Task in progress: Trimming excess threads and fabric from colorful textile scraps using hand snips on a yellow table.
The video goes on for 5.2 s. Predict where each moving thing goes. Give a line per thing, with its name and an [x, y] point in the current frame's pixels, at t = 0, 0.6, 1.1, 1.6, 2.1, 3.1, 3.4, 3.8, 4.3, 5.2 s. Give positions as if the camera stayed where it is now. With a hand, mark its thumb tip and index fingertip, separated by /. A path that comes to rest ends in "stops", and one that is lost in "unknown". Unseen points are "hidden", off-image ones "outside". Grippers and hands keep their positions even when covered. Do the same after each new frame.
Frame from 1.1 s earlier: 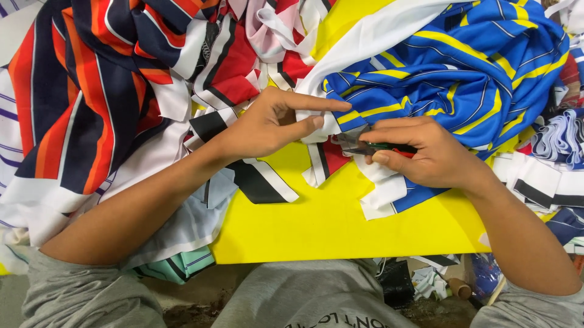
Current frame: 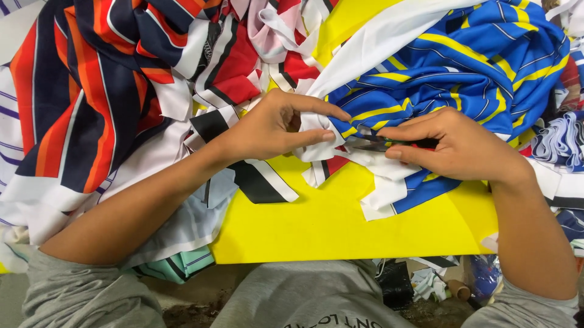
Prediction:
red and black thread snips: [377, 141] [399, 139] [416, 110] [421, 103] [376, 149] [364, 159] [361, 148] [352, 149] [345, 150] [338, 150]
left hand: [334, 137]/[350, 118] [324, 106]/[352, 89] [332, 114]/[334, 83] [315, 111]/[343, 91] [317, 100]/[336, 74] [320, 100]/[335, 84] [321, 102]/[337, 86] [323, 108]/[340, 89] [327, 109]/[339, 86] [327, 111]/[339, 89]
right hand: [392, 159]/[377, 138] [373, 161]/[396, 150] [364, 125]/[407, 135] [380, 109]/[413, 123] [352, 182]/[347, 140] [379, 168]/[357, 153] [372, 154]/[351, 146] [366, 149]/[341, 159] [361, 151]/[334, 161] [353, 150]/[337, 167]

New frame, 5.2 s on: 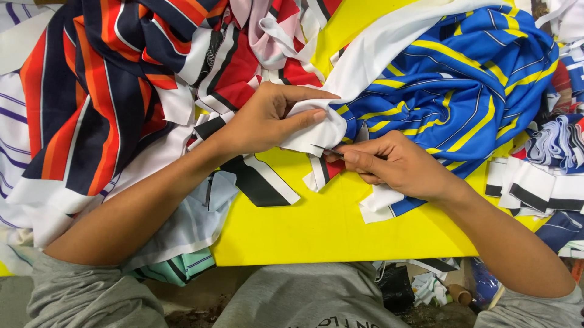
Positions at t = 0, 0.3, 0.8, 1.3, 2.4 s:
left hand: [325, 116]/[337, 95] [325, 117]/[337, 96] [325, 120]/[336, 97] [328, 122]/[339, 98] [324, 131]/[333, 96]
right hand: [351, 154]/[336, 170] [349, 154]/[331, 169] [349, 155]/[333, 172] [348, 155]/[329, 168] [345, 157]/[367, 182]

